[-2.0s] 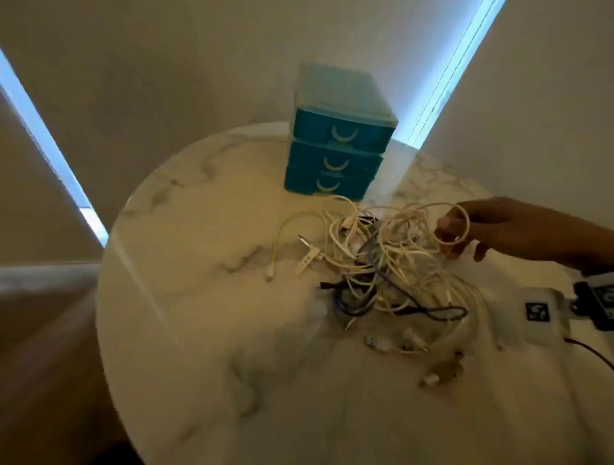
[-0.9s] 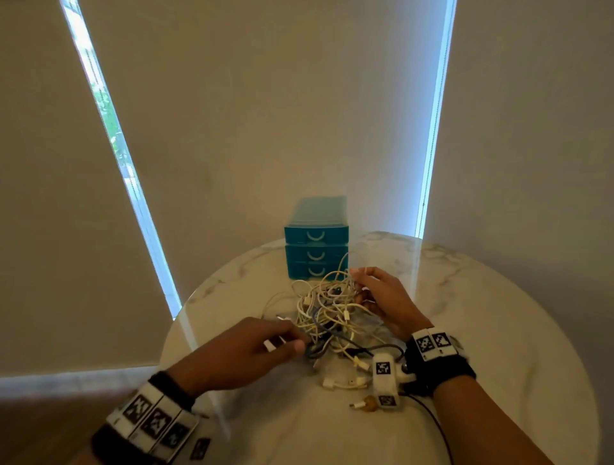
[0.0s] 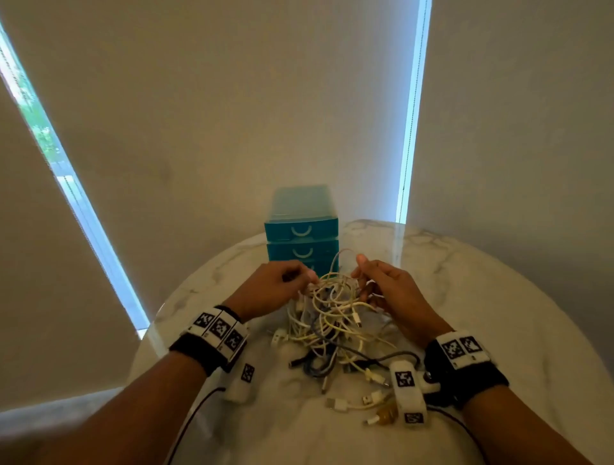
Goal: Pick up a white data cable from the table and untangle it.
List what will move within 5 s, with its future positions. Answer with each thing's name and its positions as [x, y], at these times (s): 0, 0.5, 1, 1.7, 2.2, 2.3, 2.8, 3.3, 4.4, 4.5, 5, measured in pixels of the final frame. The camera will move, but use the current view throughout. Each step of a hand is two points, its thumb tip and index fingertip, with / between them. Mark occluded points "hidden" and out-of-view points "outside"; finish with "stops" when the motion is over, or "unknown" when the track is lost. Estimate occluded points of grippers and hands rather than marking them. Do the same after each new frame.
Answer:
pinkish-white USB data cable: [345, 257] [340, 230] [314, 208] [332, 228] [316, 238] [308, 232] [297, 231] [291, 231] [297, 218] [281, 222] [280, 251]
tangled bunch of cables: [326, 321] [326, 321] [326, 321] [326, 321] [335, 331] [334, 327] [329, 325] [323, 323] [332, 309] stops
left hand: [309, 273]/[314, 283] [328, 252]/[330, 242] [276, 159]/[281, 154] [325, 251]/[334, 252] [338, 255]/[339, 251] [326, 245]/[326, 242] [307, 241]/[314, 239] [298, 236]/[308, 233] [314, 252]/[311, 239] [319, 254]/[317, 238] [290, 236]/[295, 237]
right hand: [363, 257]/[352, 278] [358, 236]/[345, 243] [335, 273]/[342, 258] [386, 242]/[373, 246] [351, 274]/[355, 248] [365, 269]/[364, 252] [342, 267]/[347, 261] [327, 266]/[325, 257] [317, 196]/[314, 189] [294, 210]/[294, 203] [322, 237]/[321, 235]

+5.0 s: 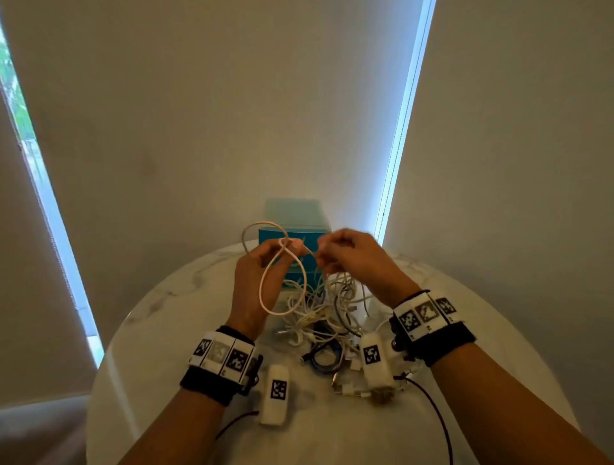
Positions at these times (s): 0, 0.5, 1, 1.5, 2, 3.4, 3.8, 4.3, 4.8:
pinkish-white USB data cable: [282, 257] [271, 250] [345, 230] [288, 246] [250, 270] [382, 262] [397, 268] [386, 275] [374, 293]
tangled bunch of cables: [324, 318] [327, 318] [350, 297] [348, 301] [334, 316] [348, 297] [352, 294] [351, 303] [336, 301]
left hand: [295, 243]/[298, 245] [279, 231]/[287, 232] [316, 257]/[326, 268] [319, 256]/[317, 249] [281, 233]/[280, 231] [321, 288]/[333, 281] [337, 276]/[339, 239] [345, 295]/[338, 240] [321, 290]/[323, 275]
right hand: [323, 248]/[321, 246] [313, 268]/[321, 271] [383, 174]/[389, 184] [306, 210]/[313, 213] [313, 283]/[316, 285] [368, 195]/[380, 192] [378, 201]/[391, 200] [360, 217]/[373, 213] [348, 263]/[350, 255]

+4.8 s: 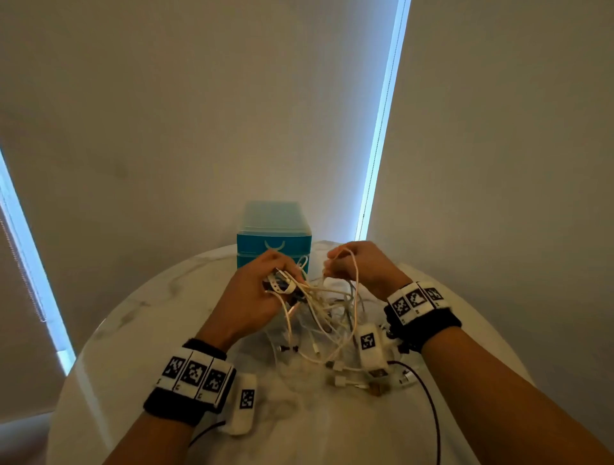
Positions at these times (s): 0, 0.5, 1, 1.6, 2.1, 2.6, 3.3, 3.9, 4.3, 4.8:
pinkish-white USB data cable: [354, 297] [349, 285] [338, 292] [322, 288] [325, 294] [334, 294] [327, 273] [335, 299] [345, 265] [361, 222]
tangled bunch of cables: [315, 307] [310, 303] [312, 304] [313, 306] [303, 305] [303, 308] [312, 313] [331, 311] [313, 326] [323, 397]
left hand: [301, 296]/[302, 281] [282, 284]/[289, 267] [281, 281]/[287, 278] [304, 292]/[304, 276] [291, 278]/[280, 273] [291, 272]/[293, 273] [303, 290]/[309, 280] [326, 274]/[318, 249] [264, 276]/[285, 206] [283, 133]/[307, 160]
right hand: [328, 267]/[330, 259] [338, 241]/[330, 232] [305, 270]/[308, 265] [298, 248]/[307, 251] [302, 247]/[312, 255] [303, 245]/[313, 253] [301, 229]/[307, 242] [326, 273]/[335, 252] [357, 233]/[346, 225] [371, 159]/[366, 183]

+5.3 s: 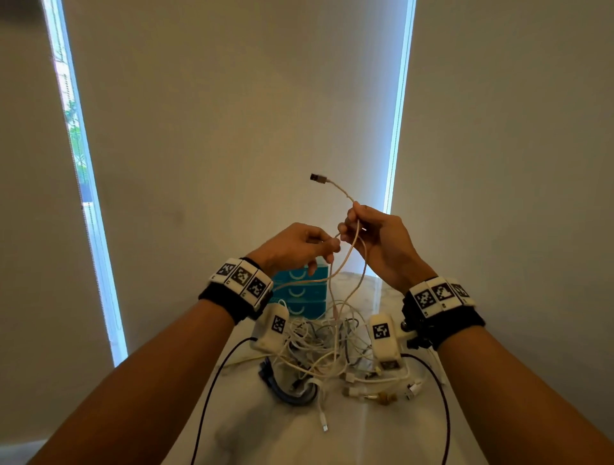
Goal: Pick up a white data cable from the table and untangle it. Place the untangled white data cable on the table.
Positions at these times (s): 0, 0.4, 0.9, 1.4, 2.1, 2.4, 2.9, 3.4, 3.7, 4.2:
pinkish-white USB data cable: [351, 251] [253, 228] [299, 264] [273, 286] [255, 420] [254, 420] [261, 413] [277, 406] [273, 415] [270, 411]
white data cable: hidden hidden hidden hidden [348, 279] [339, 273] [337, 282] [335, 281] [329, 291] [307, 296]
tangled bunch of cables: [319, 353] [319, 353] [319, 353] [312, 360] [340, 339] [334, 331] [328, 327] [327, 326] [313, 333] [318, 329]
left hand: [340, 241]/[333, 253] [182, 209]/[160, 218] [286, 219]/[300, 257] [292, 217]/[298, 247] [298, 387]/[291, 364] [302, 352]/[292, 342] [305, 333]/[294, 325] [315, 264]/[327, 281] [318, 274]/[325, 282] [276, 261]/[277, 262]
right hand: [358, 208]/[349, 222] [336, 207]/[324, 214] [290, 276]/[288, 286] [300, 343]/[309, 332] [372, 283]/[374, 292] [364, 280]/[363, 284] [360, 293]/[357, 295] [342, 293]/[340, 296] [327, 305]/[326, 308] [338, 323]/[338, 319]

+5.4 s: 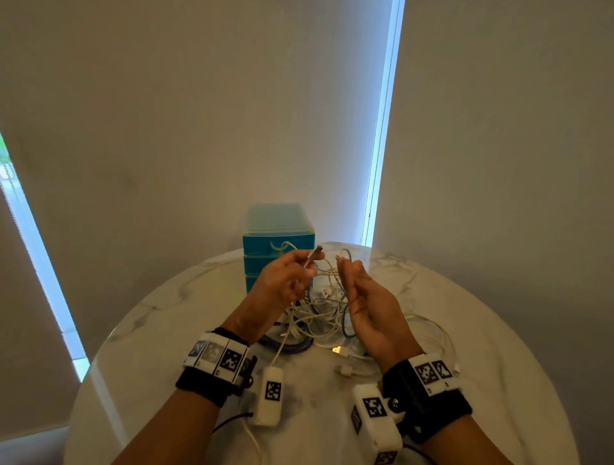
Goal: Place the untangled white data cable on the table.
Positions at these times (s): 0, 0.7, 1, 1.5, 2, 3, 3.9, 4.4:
pinkish-white USB data cable: [275, 357] [275, 353] [276, 348] [256, 343] [249, 428] [250, 433] [249, 429] [253, 432]
white data cable: [328, 261] [316, 258] [320, 275] [295, 286] [338, 259] [339, 253] [323, 287] [325, 276]
left hand: [311, 269]/[322, 256] [280, 241]/[293, 251] [282, 249]/[290, 260] [297, 255]/[301, 276] [324, 319]/[320, 329] [325, 302]/[326, 314] [306, 277]/[297, 271] [314, 273]/[315, 283]
right hand: [356, 267]/[346, 261] [351, 262]/[353, 255] [358, 261]/[352, 263] [293, 306]/[302, 301] [359, 256]/[337, 259] [369, 269]/[346, 292] [310, 309]/[305, 326] [309, 303]/[304, 314]

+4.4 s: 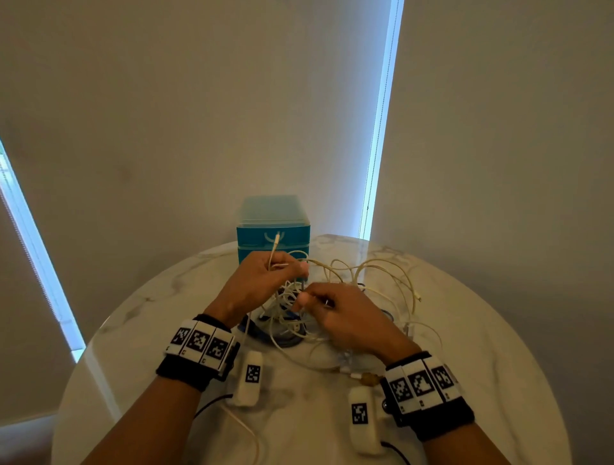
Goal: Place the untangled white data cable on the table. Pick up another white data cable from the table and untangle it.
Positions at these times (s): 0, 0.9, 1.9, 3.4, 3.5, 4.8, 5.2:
pinkish-white USB data cable: [242, 422] [241, 421] [209, 317] [227, 411] [230, 416] [212, 268] [269, 239]
white data cable: [317, 267] [324, 238] [325, 190] [293, 266] [286, 270] [250, 256] [296, 246]
tangled bunch of cables: [307, 307] [312, 306] [292, 311] stops
left hand: [305, 263]/[306, 274] [292, 242]/[311, 271] [163, 216]/[187, 206] [278, 264]/[281, 248] [283, 271]/[285, 252] [237, 186]/[260, 210] [264, 220]/[270, 255]
right hand: [300, 293]/[295, 305] [345, 251]/[332, 266] [362, 166]/[357, 154] [294, 266]/[296, 256] [296, 263]/[297, 255] [264, 245]/[270, 244] [316, 252]/[318, 247]

